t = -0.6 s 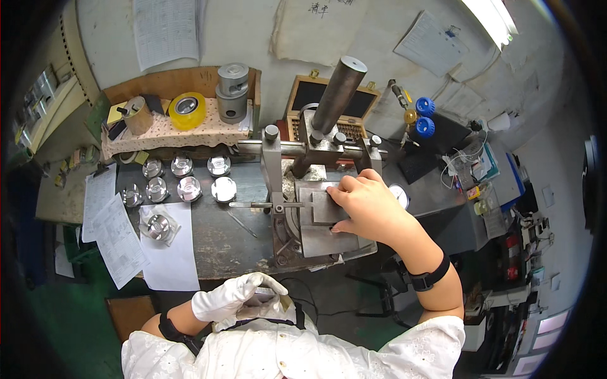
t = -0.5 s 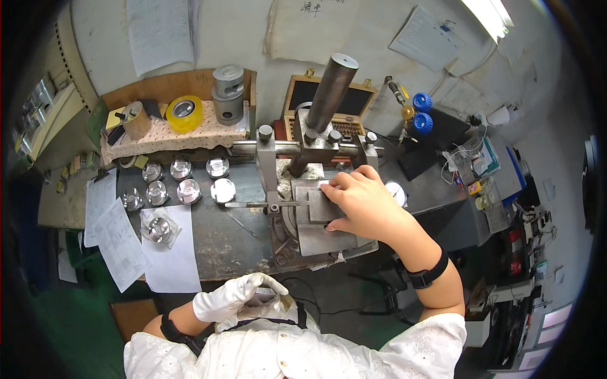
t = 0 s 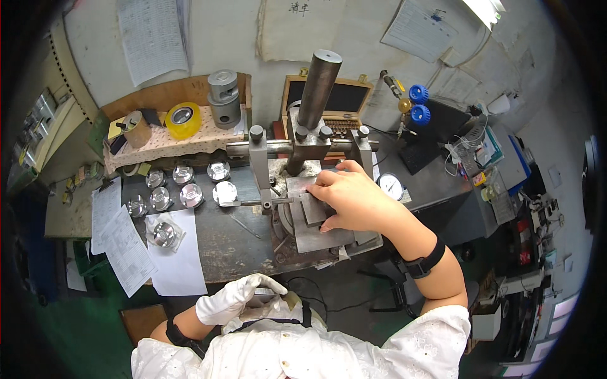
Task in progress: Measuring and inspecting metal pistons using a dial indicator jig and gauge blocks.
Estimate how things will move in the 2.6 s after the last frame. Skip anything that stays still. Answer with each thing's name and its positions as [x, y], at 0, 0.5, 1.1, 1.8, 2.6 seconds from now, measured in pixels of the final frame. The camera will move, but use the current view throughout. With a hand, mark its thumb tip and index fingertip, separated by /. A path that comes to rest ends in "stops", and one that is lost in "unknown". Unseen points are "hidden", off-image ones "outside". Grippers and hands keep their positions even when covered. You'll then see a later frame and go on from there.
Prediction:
shiny metal piston: [261, 298] [262, 298] [261, 293] [255, 283] [259, 284]
left hand: [255, 276]/[280, 293] [257, 282]/[281, 291] [258, 275]/[280, 286] [247, 261]/[275, 276] [251, 264]/[279, 278]
right hand: [328, 228]/[313, 193] [322, 228]/[314, 193] [359, 222]/[352, 173] [330, 225]/[328, 189] [326, 225]/[327, 192]

